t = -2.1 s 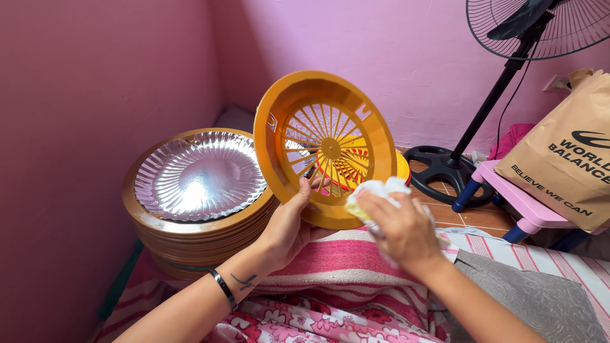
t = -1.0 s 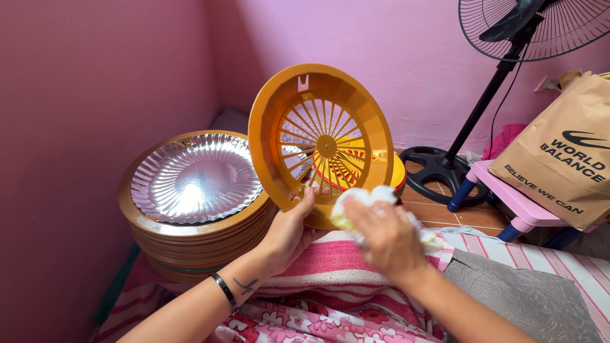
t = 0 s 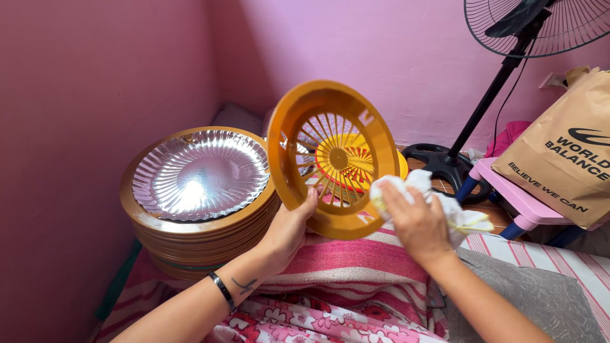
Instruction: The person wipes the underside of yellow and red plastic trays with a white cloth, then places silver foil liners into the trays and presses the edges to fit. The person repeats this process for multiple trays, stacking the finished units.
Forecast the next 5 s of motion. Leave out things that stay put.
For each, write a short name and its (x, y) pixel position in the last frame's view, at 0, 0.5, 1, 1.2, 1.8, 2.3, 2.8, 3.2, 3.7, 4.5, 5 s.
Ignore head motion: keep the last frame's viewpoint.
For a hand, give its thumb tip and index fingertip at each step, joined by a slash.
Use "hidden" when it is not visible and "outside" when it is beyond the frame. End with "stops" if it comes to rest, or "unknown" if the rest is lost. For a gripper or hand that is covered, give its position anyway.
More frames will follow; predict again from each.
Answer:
ochre plastic spoked tray: (335, 158) (363, 162) (364, 182) (360, 189) (366, 225) (367, 219) (369, 205) (343, 153) (322, 143) (338, 162) (357, 195)
white cloth with yellow trim: (424, 203) (418, 219) (425, 271) (441, 225) (380, 204) (399, 225) (401, 218) (406, 227) (418, 195) (412, 213) (428, 234)
left hand: (312, 191)/(323, 189) (328, 195)/(345, 194) (294, 178)/(295, 166) (299, 181)/(310, 171) (322, 192)/(338, 196) (303, 179)/(327, 203) (297, 170)/(329, 185) (264, 167)/(292, 163) (243, 162)/(270, 156) (253, 167)/(280, 165) (278, 171)/(299, 180)
right hand: (394, 209)/(382, 184) (416, 191)/(425, 184) (420, 202)/(409, 208) (455, 185)/(467, 172) (358, 222)/(341, 195) (338, 233)/(327, 211) (336, 221)/(326, 195) (342, 244)/(323, 221) (391, 209)/(378, 186) (410, 208)/(407, 184) (425, 197)/(426, 178)

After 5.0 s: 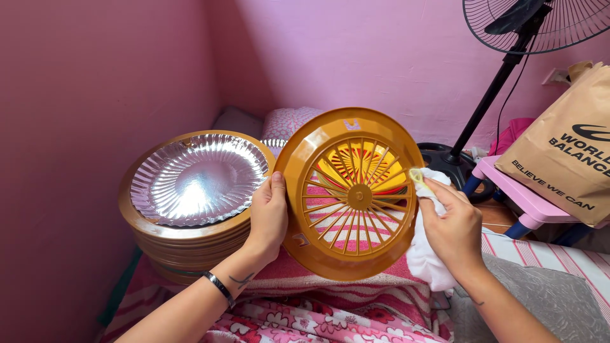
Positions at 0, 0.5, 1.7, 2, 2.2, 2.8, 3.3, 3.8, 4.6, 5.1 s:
ochre plastic spoked tray: (356, 195) (356, 215) (355, 198) (355, 151) (356, 149) (352, 178) (360, 186) (392, 168) (353, 167) (381, 189)
white cloth with yellow trim: (429, 233) (421, 242) (404, 206) (376, 227) (378, 228) (342, 221) (402, 184) (447, 264) (479, 193) (385, 213)
left hand: (277, 173)/(298, 182) (301, 183)/(308, 199) (331, 191)/(318, 197) (325, 182)/(317, 183) (323, 181)/(319, 179) (306, 176)/(317, 170) (313, 182)/(324, 172) (337, 213)/(355, 203) (322, 212)/(321, 192) (350, 243)/(357, 206)
right hand: (425, 196)/(426, 178) (416, 193)/(416, 179) (413, 176)/(415, 157) (376, 224)/(387, 204) (377, 234)/(384, 213) (350, 244)/(347, 224) (395, 199)/(399, 174) (474, 179)/(449, 172) (478, 174)/(494, 168) (361, 230)/(355, 200)

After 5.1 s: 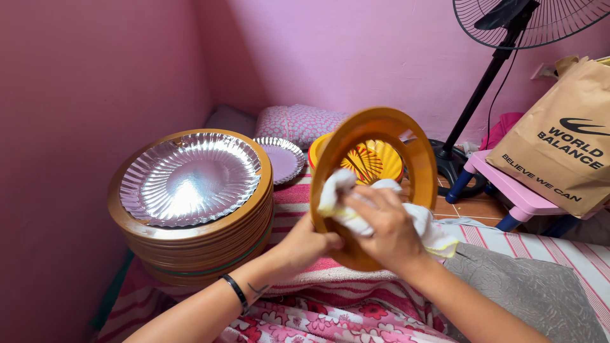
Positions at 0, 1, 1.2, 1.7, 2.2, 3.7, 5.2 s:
ochre plastic spoked tray: (374, 186) (292, 106) (329, 111) (430, 153) (423, 149) (387, 169) (372, 202)
white cloth with yellow trim: (376, 210) (368, 231) (377, 234) stops
silver foil liner: (279, 160) (279, 160) (279, 160) (279, 160) (284, 154) (375, 157) (364, 196)
left hand: (343, 240)/(350, 204) (303, 169)/(296, 148) (333, 149)/(318, 130) (300, 171)/(301, 164) (289, 171)/(290, 172) (333, 193)/(328, 182) (322, 180)/(317, 175)
right hand: (354, 227)/(348, 198) (360, 242)/(369, 215) (378, 214)/(384, 193) (444, 187)/(439, 179) (438, 183)/(432, 174) (430, 193)/(429, 183) (409, 213)/(428, 182)

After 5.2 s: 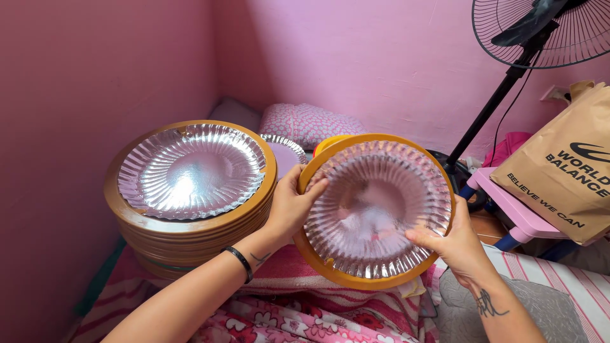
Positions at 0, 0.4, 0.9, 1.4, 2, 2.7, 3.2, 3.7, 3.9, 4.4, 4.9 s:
ochre plastic spoked tray: (375, 212) (376, 227) (364, 236) (375, 246) (361, 243) (355, 251) (371, 266) (377, 271) (373, 260) (372, 262) (365, 259)
silver foil liner: (377, 209) (376, 229) (369, 241) (376, 247) (363, 245) (354, 255) (365, 270) (372, 275) (367, 264) (368, 267) (363, 261)
left hand: (325, 184)/(320, 178) (329, 200)/(324, 176) (330, 195)/(317, 187) (339, 208)/(325, 187) (344, 202)/(337, 188) (360, 202)/(354, 198) (360, 206)/(355, 215) (366, 224)/(351, 211) (357, 223)/(358, 206) (360, 223)/(361, 205) (353, 222)/(361, 199)
right hand: (412, 227)/(433, 196) (425, 210)/(428, 202) (413, 220)/(417, 200) (417, 217)/(430, 205) (410, 212)/(416, 191) (400, 225)/(380, 212) (366, 233)/(370, 222) (369, 224)/(383, 221) (374, 221)/(391, 218) (375, 219)/(395, 203) (386, 216)/(391, 199)

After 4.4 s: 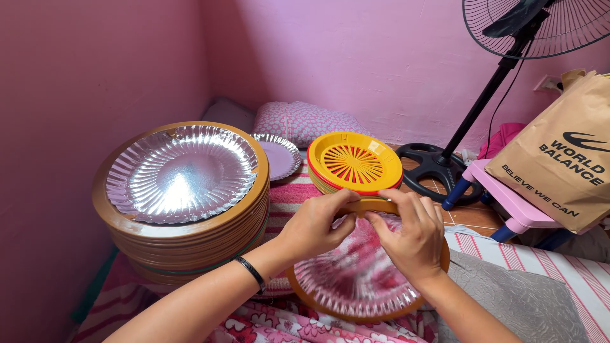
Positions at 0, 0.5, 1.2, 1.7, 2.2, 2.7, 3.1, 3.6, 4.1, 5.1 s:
ochre plastic spoked tray: (367, 259) (360, 256) (370, 241) (372, 216) (226, 143) (173, 181) stops
white cloth with yellow trim: hidden hidden hidden hidden (369, 240) (369, 240) (364, 233) (372, 229) (441, 213) (460, 195)
silver foil liner: (362, 264) (358, 258) (370, 240) (369, 216) (230, 140) (175, 177) stops
yellow plastic spoked tray: (355, 162) (355, 162) (355, 162) (355, 162) (355, 162) (355, 162) (355, 162) (385, 153) (436, 158) (393, 195)
left hand: (353, 221)/(354, 202) (347, 219)/(354, 196) (330, 195)/(322, 186) (313, 189)/(307, 187) (158, 133)/(136, 98) (206, 164)/(205, 127) (317, 169)/(318, 161) (331, 173)/(328, 175) (346, 206)/(353, 203) (330, 237)/(337, 211)
right hand: (369, 215)/(388, 198) (380, 212)/(384, 195) (419, 193)/(429, 198) (438, 190)/(436, 189) (406, 202)/(399, 198) (380, 229)/(386, 212) (369, 255)/(368, 221) (378, 238)/(383, 226) (462, 187)/(453, 183) (448, 197)/(494, 169)

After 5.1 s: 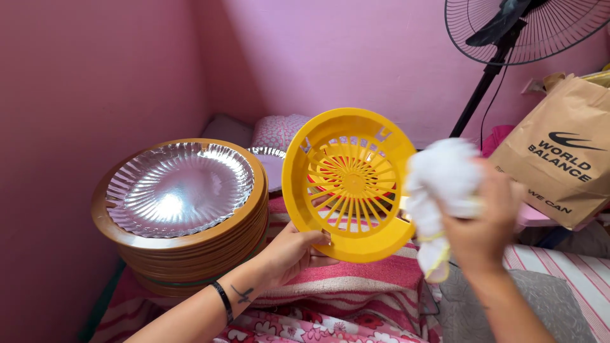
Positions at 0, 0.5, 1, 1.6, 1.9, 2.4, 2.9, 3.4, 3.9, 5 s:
white cloth with yellow trim: (440, 191) (362, 242) (341, 240) (344, 234) (410, 200) (379, 220) (415, 200) (425, 205) (337, 252) (358, 248)
yellow plastic spoked tray: (351, 184) (353, 182) (378, 223) (368, 226) (369, 232) (390, 228) (393, 243) (377, 235) (345, 183) (377, 218)
left hand: (328, 236)/(334, 213) (332, 248)/(334, 229) (347, 287)/(355, 261) (340, 285)/(352, 254) (342, 294)/(351, 234) (345, 291)/(357, 251) (348, 302)/(359, 246) (348, 297)/(358, 235) (337, 253)/(328, 200) (339, 275)/(348, 245)
right hand: (434, 194)/(472, 166) (360, 256)/(345, 225) (333, 238)/(331, 202) (341, 226)/(349, 192) (403, 172)/(425, 156) (375, 190)/(387, 173) (410, 169)/(429, 160) (429, 182)/(456, 171) (340, 259)/(325, 230) (350, 237)/(356, 208)

